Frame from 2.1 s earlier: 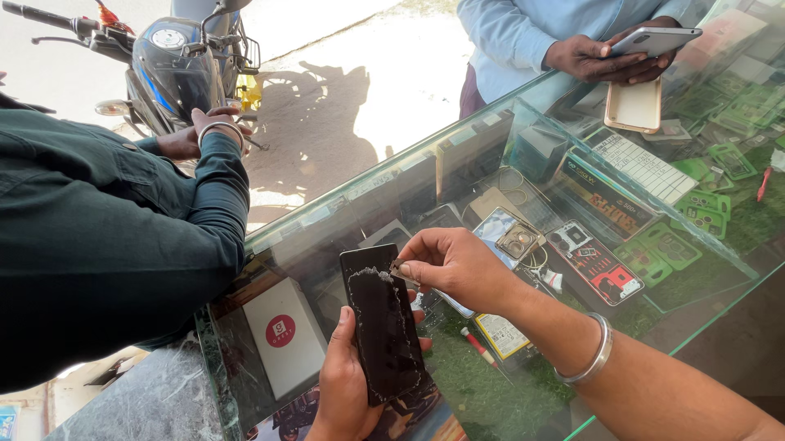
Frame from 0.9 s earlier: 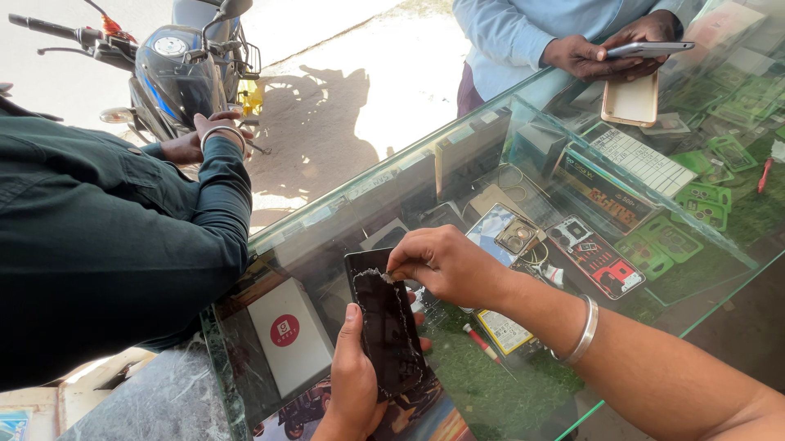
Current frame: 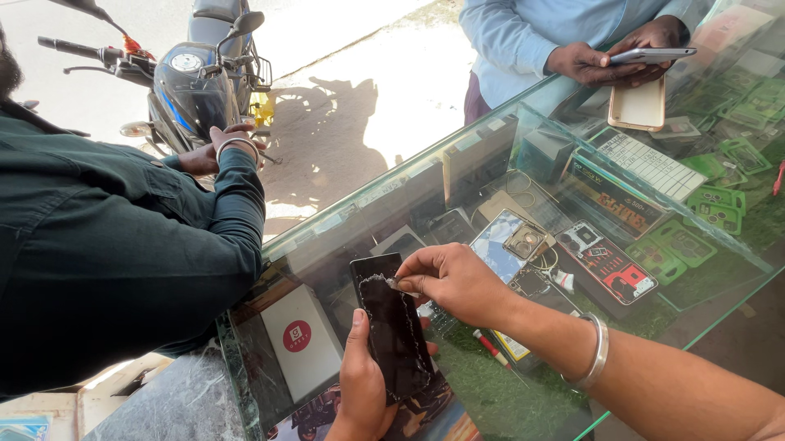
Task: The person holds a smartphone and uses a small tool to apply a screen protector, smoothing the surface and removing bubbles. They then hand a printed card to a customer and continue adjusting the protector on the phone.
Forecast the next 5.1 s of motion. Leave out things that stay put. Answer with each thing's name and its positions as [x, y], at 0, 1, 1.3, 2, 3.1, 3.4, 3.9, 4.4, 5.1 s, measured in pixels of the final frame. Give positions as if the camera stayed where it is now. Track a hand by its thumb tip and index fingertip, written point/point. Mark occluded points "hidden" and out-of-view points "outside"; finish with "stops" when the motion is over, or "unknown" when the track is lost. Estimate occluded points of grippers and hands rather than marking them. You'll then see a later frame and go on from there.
black smartphone: [391, 326] [394, 319] [395, 319] [392, 324] [376, 319] [374, 318] [376, 317] [381, 319] [397, 323]
small metal razor blade: [392, 283] [396, 281] [395, 282] [393, 297] [423, 288] [429, 291] [427, 289] [416, 262] [399, 260]
left hand: [359, 311]/[407, 300] [365, 308]/[408, 297] [366, 309]/[407, 299] [353, 305]/[402, 298] [333, 304]/[381, 282] [332, 303]/[382, 280] [332, 304]/[381, 279] [340, 304]/[387, 281] [366, 306]/[405, 285]
right hand: [404, 283]/[396, 283] [402, 287]/[398, 282] [401, 287]/[402, 282] [402, 298]/[402, 290] [430, 287]/[425, 280] [433, 294]/[431, 287] [433, 288]/[431, 283] [424, 266]/[415, 259] [412, 266]/[406, 254]

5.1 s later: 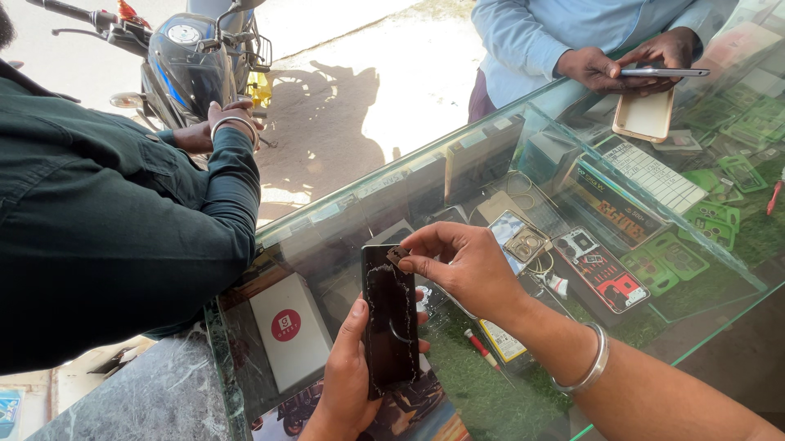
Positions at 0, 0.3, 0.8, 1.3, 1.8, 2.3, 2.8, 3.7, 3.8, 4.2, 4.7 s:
black smartphone: [390, 318] [391, 319] [393, 319] [393, 320] [396, 323] [395, 323] [396, 320] [402, 320] [406, 321] [420, 304] [419, 309]
small metal razor blade: [396, 255] [396, 258] [396, 260] [397, 263] [401, 267] [396, 270] [395, 263] [401, 271] [401, 274] [423, 258] [415, 262]
left hand: [359, 300]/[400, 280] [361, 302]/[397, 278] [367, 302]/[398, 281] [369, 302]/[400, 280] [370, 302]/[398, 281] [369, 303]/[399, 280] [369, 300]/[406, 281] [375, 299]/[407, 279] [380, 299]/[409, 279] [397, 284]/[423, 267] [397, 284]/[424, 269]
right hand: [409, 262]/[403, 249] [407, 266]/[402, 255] [408, 267]/[404, 258] [413, 267]/[404, 259] [412, 268]/[400, 264] [407, 271]/[401, 263] [410, 272]/[403, 260] [412, 280]/[408, 267] [416, 282]/[414, 266] [431, 261]/[432, 252] [421, 263]/[425, 255]

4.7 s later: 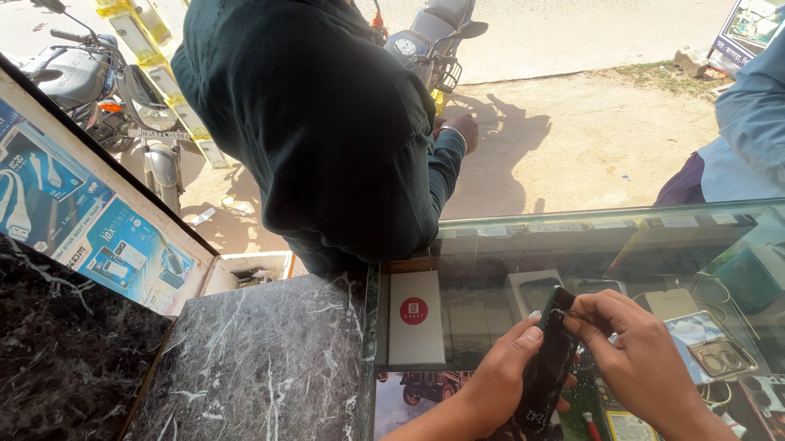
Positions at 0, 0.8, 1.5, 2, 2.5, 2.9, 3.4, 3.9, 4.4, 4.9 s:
black smartphone: [547, 363] [527, 359] [526, 358] [523, 365] [519, 362] [519, 363] [520, 364] [523, 363] [526, 370] [533, 371]
small metal razor blade: [561, 315] [538, 313] [547, 309] [546, 313] [542, 314] [536, 315] [540, 312] [539, 317] [544, 322] [555, 336]
left hand: [537, 326]/[567, 326] [512, 326]/[546, 323] [506, 324]/[545, 324] [504, 327]/[543, 329] [502, 325]/[539, 331] [502, 324]/[539, 330] [504, 326]/[537, 328] [508, 328]/[540, 332] [509, 337]/[535, 327] [517, 345]/[531, 319]
right hand: [568, 319]/[574, 314] [554, 323]/[551, 312] [560, 319]/[556, 312] [559, 321]/[557, 312] [554, 317]/[549, 310] [548, 323]/[542, 312] [552, 319]/[547, 307] [542, 329]/[545, 317] [551, 330]/[553, 328] [558, 343]/[561, 346]

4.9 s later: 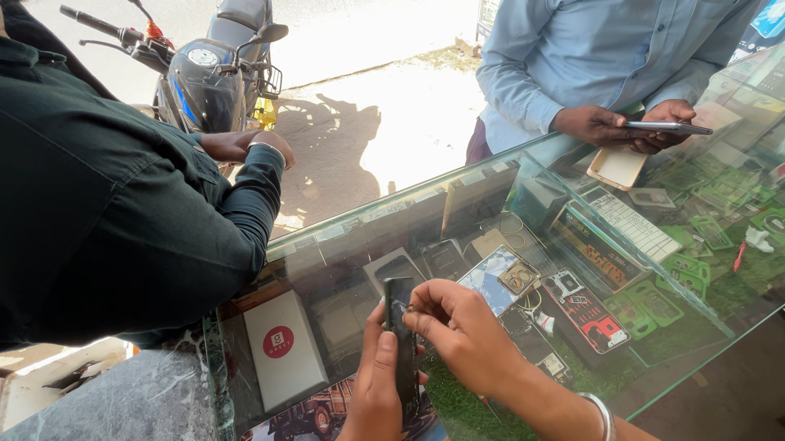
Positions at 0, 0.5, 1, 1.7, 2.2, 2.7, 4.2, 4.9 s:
black smartphone: [402, 348] [390, 344] [381, 344] [383, 342] [380, 341] [379, 340] [378, 328] [390, 341]
small metal razor blade: [405, 311] [424, 284] [428, 308] [423, 318] [425, 325] [425, 330] [426, 287] [386, 273]
left hand: [381, 332]/[389, 301] [356, 322]/[392, 302] [346, 321]/[387, 304] [350, 320]/[391, 308] [340, 318]/[396, 309] [339, 318]/[395, 309] [335, 316]/[387, 293] [359, 315]/[408, 307]
right hand: [408, 317]/[412, 318] [424, 301]/[421, 277] [435, 316]/[419, 301] [434, 321]/[432, 315] [434, 324]/[428, 321] [431, 331]/[425, 326] [435, 297]/[428, 278] [394, 276]/[387, 268]

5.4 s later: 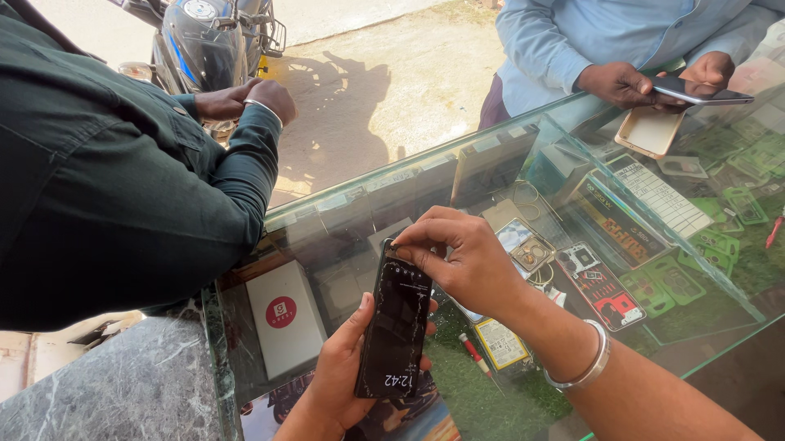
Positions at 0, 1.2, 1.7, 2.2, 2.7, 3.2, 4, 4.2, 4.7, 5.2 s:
small metal razor blade: [394, 249] [393, 258] [391, 269] [403, 256] [399, 265] [393, 263] [400, 262] [404, 267] stops
right hand: [407, 251]/[399, 245] [410, 259]/[403, 250] [402, 268]/[396, 264] [415, 259]/[412, 251] [410, 267]/[405, 260] [408, 264]/[398, 257] [411, 266]/[408, 259] [417, 269]/[408, 262] stops

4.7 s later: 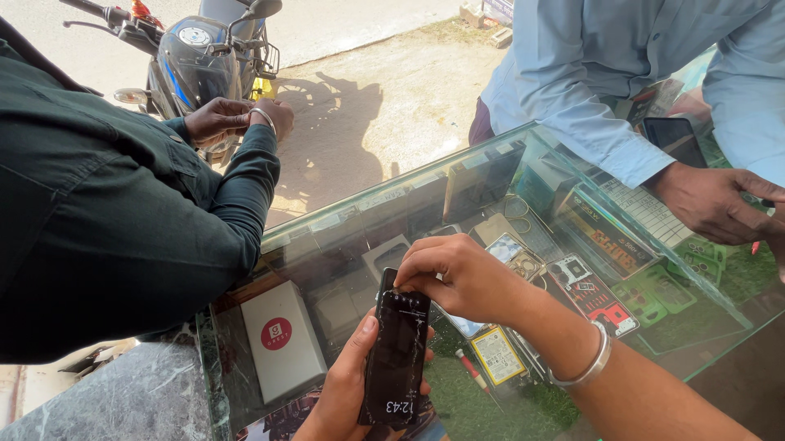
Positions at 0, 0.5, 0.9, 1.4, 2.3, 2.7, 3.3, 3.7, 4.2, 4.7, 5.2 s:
black smartphone: [396, 349] [396, 348] [395, 348] [395, 340] [385, 331] [377, 326] [394, 336] [384, 300] [347, 301] [350, 304] [350, 307]
small metal razor blade: [397, 289] [395, 289] [391, 291] [396, 290] [426, 290] [423, 306] [410, 267] [417, 246] [401, 274] [410, 253] [403, 262]
left hand: [371, 316]/[408, 302] [370, 314]/[408, 303] [368, 311]/[408, 304] [369, 309]/[410, 302] [352, 307]/[403, 298] [341, 304]/[398, 297] [364, 314]/[396, 299] [284, 301]/[364, 276] [298, 304]/[312, 272] [306, 311]/[318, 274] [313, 312]/[323, 276]
right hand: [409, 287]/[402, 283] [406, 287]/[399, 284] [400, 291]/[393, 285] [407, 296]/[395, 284] [439, 300]/[419, 290] [434, 308]/[426, 304] [421, 272]/[409, 264] [430, 246]/[419, 246] [413, 271]/[403, 272] [415, 263]/[409, 247] [410, 268]/[406, 258]

